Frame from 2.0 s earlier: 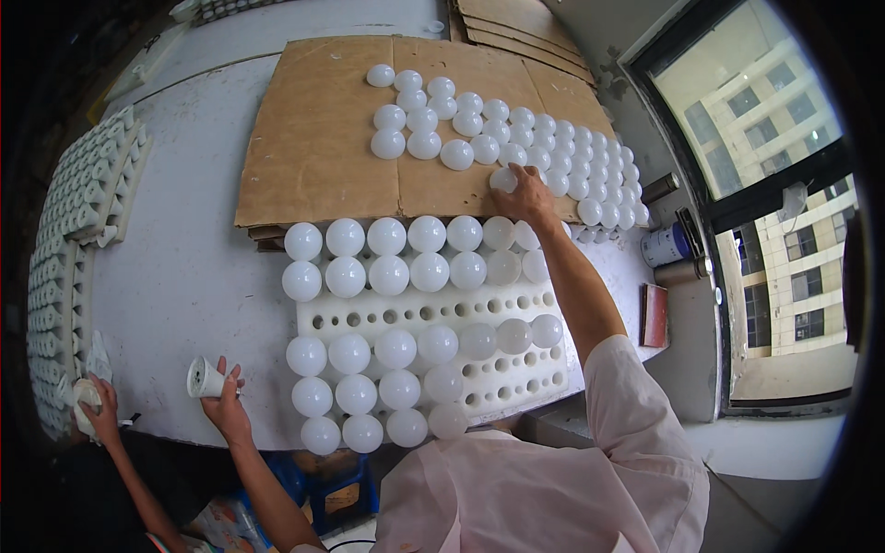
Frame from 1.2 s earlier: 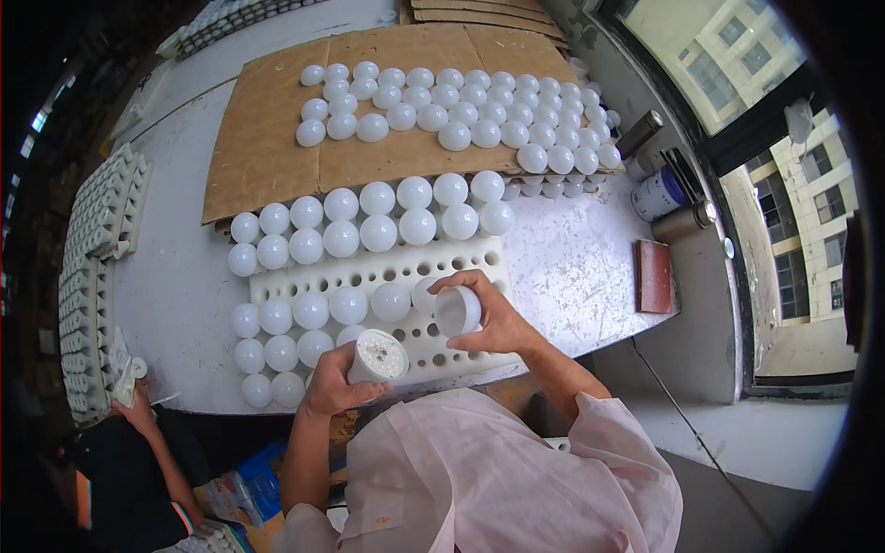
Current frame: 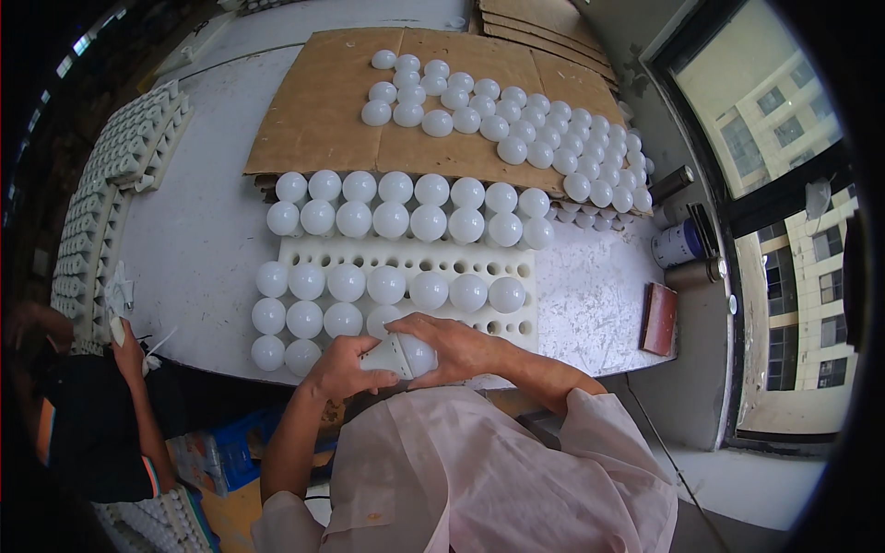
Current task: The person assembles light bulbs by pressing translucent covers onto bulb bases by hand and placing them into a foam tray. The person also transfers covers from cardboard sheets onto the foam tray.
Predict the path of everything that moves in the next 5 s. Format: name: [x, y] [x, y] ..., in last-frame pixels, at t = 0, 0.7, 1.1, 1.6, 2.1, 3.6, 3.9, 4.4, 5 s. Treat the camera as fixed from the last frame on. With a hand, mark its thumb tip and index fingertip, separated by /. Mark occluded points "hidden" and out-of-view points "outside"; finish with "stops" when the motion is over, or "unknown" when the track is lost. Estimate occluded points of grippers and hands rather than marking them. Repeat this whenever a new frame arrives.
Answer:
translucent bulb cover: [418, 355] [427, 379] [435, 354] [475, 286] [585, 286] [542, 296] stops
white bulb base: [384, 357] [396, 378] [404, 355] [432, 296] [555, 280] hidden hidden hidden hidden
left hand: [396, 379]/[393, 362] [403, 390]/[402, 379] [415, 363]/[413, 363] [388, 286]/[430, 318] [309, 312]/[330, 312] [291, 437]/[291, 440] [322, 421]/[321, 421] [220, 397]/[223, 393] [102, 386]/[100, 377]
right hand: [418, 387]/[390, 326] [406, 392]/[395, 363] [417, 374]/[410, 329] [453, 312]/[466, 264] [554, 294]/[590, 266] [672, 296]/[686, 288] [579, 261]/[598, 235] [459, 134]/[473, 101] [380, 81]/[388, 55]

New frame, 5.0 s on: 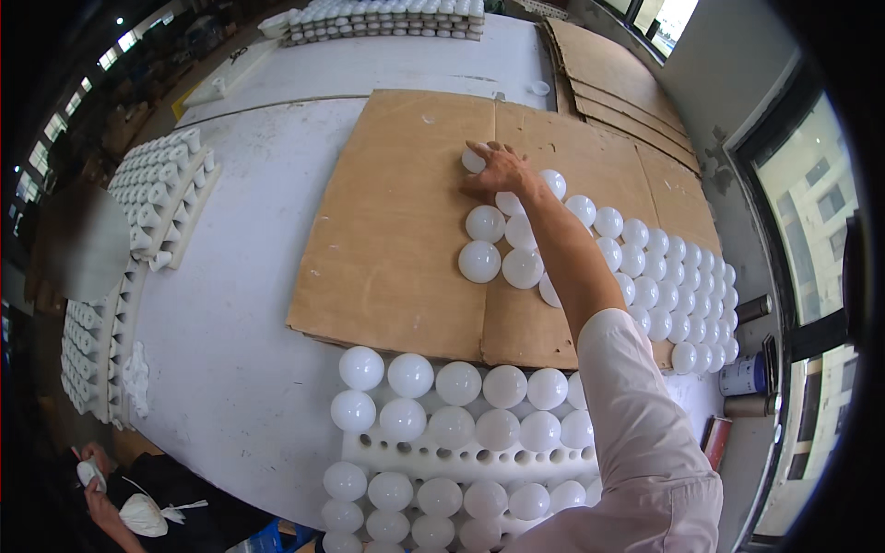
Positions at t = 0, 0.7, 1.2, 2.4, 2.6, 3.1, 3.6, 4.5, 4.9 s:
translucent bulb cover: hidden hidden hidden [609, 520] outside outside outside outside outside
white bulb base: hidden hidden hidden [278, 362] [268, 347] [234, 432] outside outside outside
left hand: [129, 498]/[125, 488] [110, 492]/[101, 475] [195, 503]/[186, 487] [281, 389]/[262, 362] [275, 362]/[257, 346] [259, 446]/[256, 419] outside outside outside
right hand: [466, 189]/[473, 146] [502, 234]/[501, 184] [531, 245]/[534, 198] [613, 546]/[624, 480] outside/[623, 523] outside/[604, 523] outside/[533, 547] outside outside

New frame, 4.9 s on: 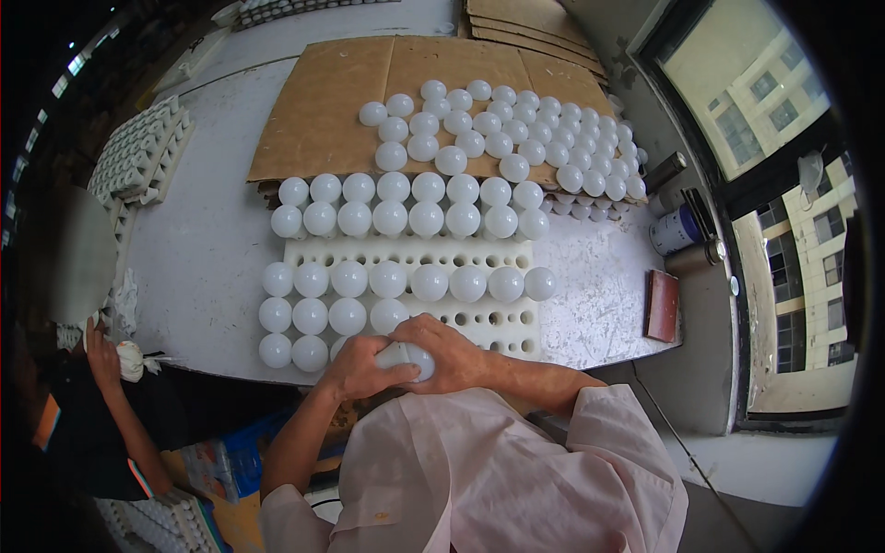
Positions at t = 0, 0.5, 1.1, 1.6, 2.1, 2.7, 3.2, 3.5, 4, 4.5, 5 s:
translucent bulb cover: [419, 364] [430, 375] [495, 303] [429, 318] stops
white bulb base: [391, 359] [402, 367] [457, 312] hidden hidden hidden hidden hidden hidden hidden hidden
translucent bulb cover: [391, 156] [391, 156] [391, 156] [391, 156] [391, 156] [391, 156] [391, 156] [385, 156] [443, 184] [555, 299] [456, 310]
white bulb base: hidden hidden hidden hidden hidden hidden hidden [178, 301] [178, 301] [245, 278] [307, 333]
left hand: [414, 373]/[403, 356] [419, 378]/[410, 369] [394, 338]/[410, 338] [260, 340]/[299, 335] [264, 341]/[313, 341] [270, 372]/[293, 359] [309, 429]/[307, 418] [333, 442]/[326, 431] [249, 342]/[237, 321] [247, 292]/[238, 276] [321, 363]/[324, 334]
right hand: [408, 382]/[394, 338] [410, 385]/[402, 356] [465, 331]/[483, 284] [422, 342]/[414, 314] [342, 361]/[343, 359] [491, 187]/[482, 198] [438, 146]/[439, 123] [385, 168]/[398, 142] [457, 189]/[456, 156] [530, 324]/[567, 274] [446, 349]/[449, 283]

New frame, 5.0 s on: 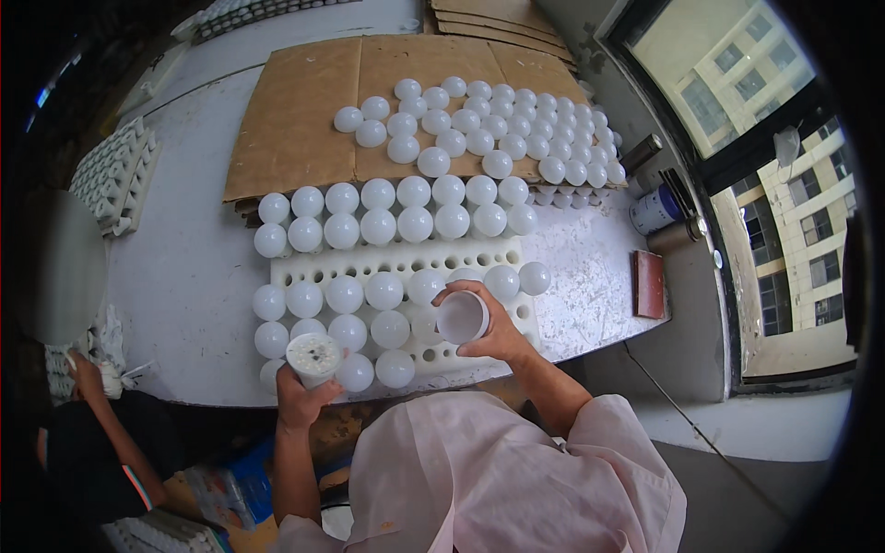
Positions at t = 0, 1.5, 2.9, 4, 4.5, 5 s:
translucent bulb cover: [462, 317] [415, 379] [470, 321] stops
white bulb base: [314, 359] [391, 385] hidden hidden hidden hidden
translucent bulb cover: [433, 162] [433, 162] [433, 162] [492, 270] [481, 300] [444, 328]
white bulb base: hidden hidden hidden [238, 332] [209, 329] [395, 356]
left hand: [329, 386]/[326, 355] [406, 404]/[398, 385] [343, 369]/[344, 360] [231, 342]/[226, 318] [225, 333]/[214, 320] [407, 382]/[411, 356]
right hand: [456, 356]/[449, 289] [408, 401]/[385, 353] [460, 268]/[459, 238] [496, 299]/[491, 240] [469, 332]/[472, 265] [452, 348]/[426, 297]

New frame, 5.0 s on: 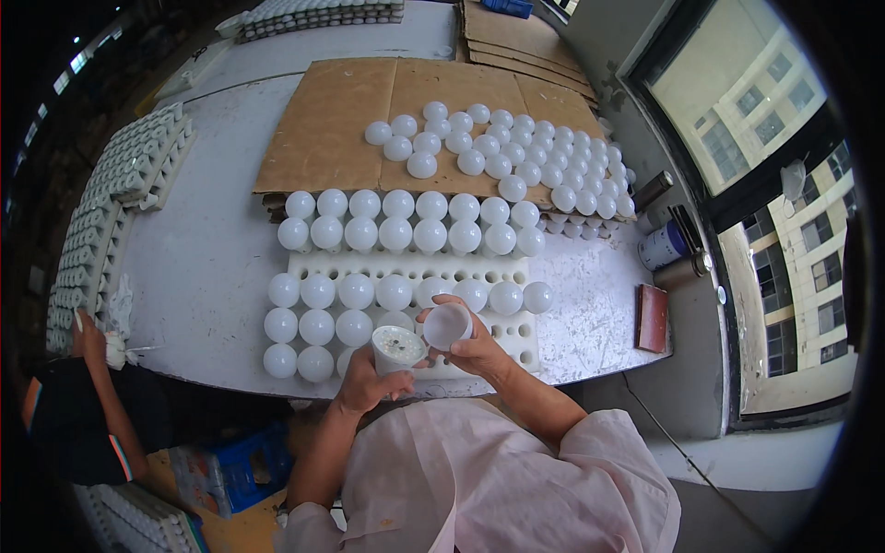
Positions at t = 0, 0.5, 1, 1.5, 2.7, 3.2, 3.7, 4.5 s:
translucent bulb cover: [447, 328] [449, 337] [431, 360] [418, 382] [541, 328] [510, 327] stops
white bulb base: [397, 350] [404, 362] [397, 371] [391, 382] [513, 324] hidden hidden hidden
translucent bulb cover: [422, 165] [422, 165] [422, 165] [422, 165] [422, 165] [422, 165] [426, 165] [498, 294]
left hand: [405, 376]/[412, 353] [414, 387]/[421, 364] [410, 396]/[405, 375] [408, 404]/[401, 388] [404, 352]/[415, 347] [355, 359]/[360, 353] [316, 389]/[316, 383] [306, 346]/[307, 338]
right hand: [452, 347]/[433, 300] [449, 364]/[434, 309] [428, 390]/[412, 336] [412, 406]/[392, 358] [507, 343]/[532, 310] [501, 304]/[511, 277] [417, 181]/[432, 155] [491, 321]/[497, 266]

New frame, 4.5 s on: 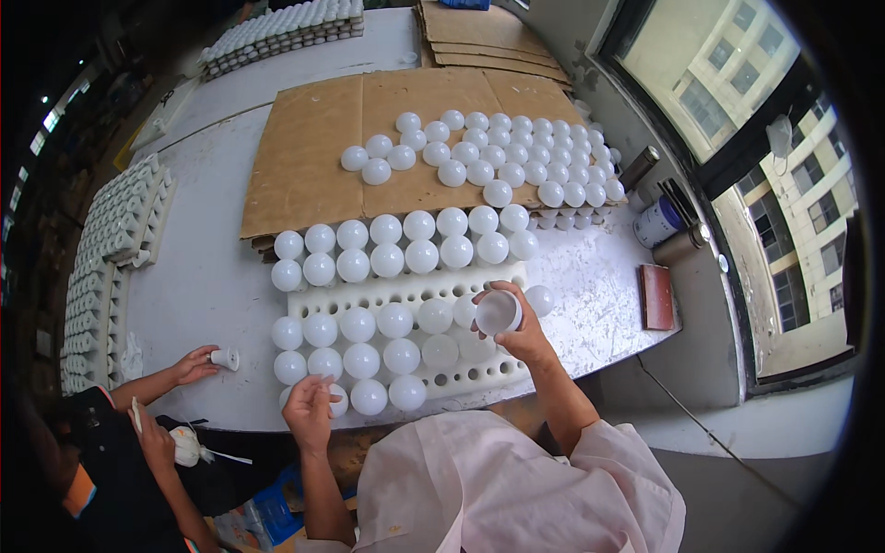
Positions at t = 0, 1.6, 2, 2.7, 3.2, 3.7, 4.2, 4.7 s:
translucent bulb cover: [498, 312] [469, 368] [465, 382] [439, 400] [453, 407] [453, 389] stops
white bulb base: [225, 359] [392, 388] [430, 399] [416, 405] [426, 412] hidden hidden hidden
left hand: [319, 386]/[319, 378] [381, 413]/[386, 385] [431, 426]/[428, 396] [430, 428]/[423, 400] [445, 424]/[435, 408] [388, 361]/[390, 351] [359, 391]/[358, 382] [324, 430]/[324, 423]
right hand: [495, 339]/[494, 281] [469, 403]/[458, 343] [465, 414]/[444, 360] [441, 426]/[416, 379] [443, 424]/[431, 398] [459, 407]/[448, 390] [493, 267]/[503, 241] [494, 190]/[510, 169]

